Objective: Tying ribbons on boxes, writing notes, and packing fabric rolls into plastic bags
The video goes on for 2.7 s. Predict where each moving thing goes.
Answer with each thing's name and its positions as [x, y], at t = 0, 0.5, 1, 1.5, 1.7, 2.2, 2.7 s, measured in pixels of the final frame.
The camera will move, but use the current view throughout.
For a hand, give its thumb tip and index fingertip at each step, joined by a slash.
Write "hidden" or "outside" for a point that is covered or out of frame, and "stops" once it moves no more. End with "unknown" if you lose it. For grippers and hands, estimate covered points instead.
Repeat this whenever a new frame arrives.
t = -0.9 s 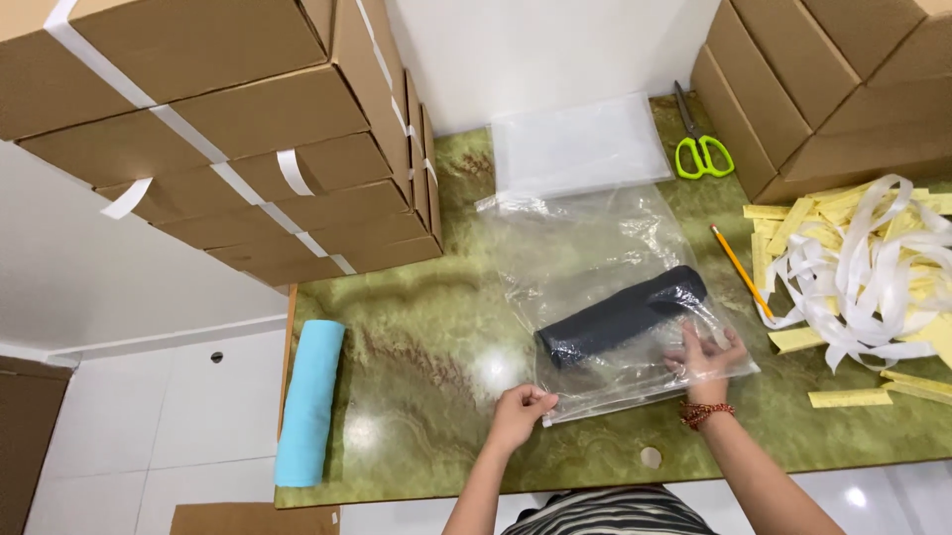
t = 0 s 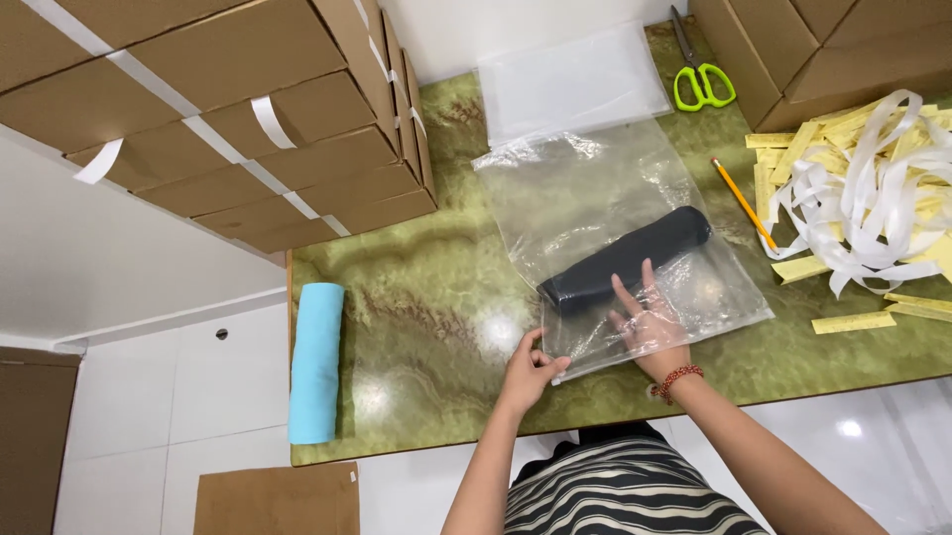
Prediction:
black fabric roll: [625, 260] [587, 226] [573, 237] [568, 222] [556, 199] [527, 142] [527, 131]
clear plastic zip bag: [614, 248] [593, 246] [581, 252] [579, 248] [570, 243] [562, 233] [575, 225]
left hand: [570, 362]/[545, 333] [566, 365]/[538, 330] [520, 360]/[508, 339] [530, 328]/[508, 308] [532, 322]/[512, 302] [530, 321]/[516, 298] [528, 308]/[513, 297]
right hand: [617, 320]/[613, 283] [582, 284]/[575, 242] [613, 273]/[621, 229] [552, 273]/[547, 241] [538, 245]/[538, 210] [512, 189]/[510, 153] [524, 190]/[535, 147]

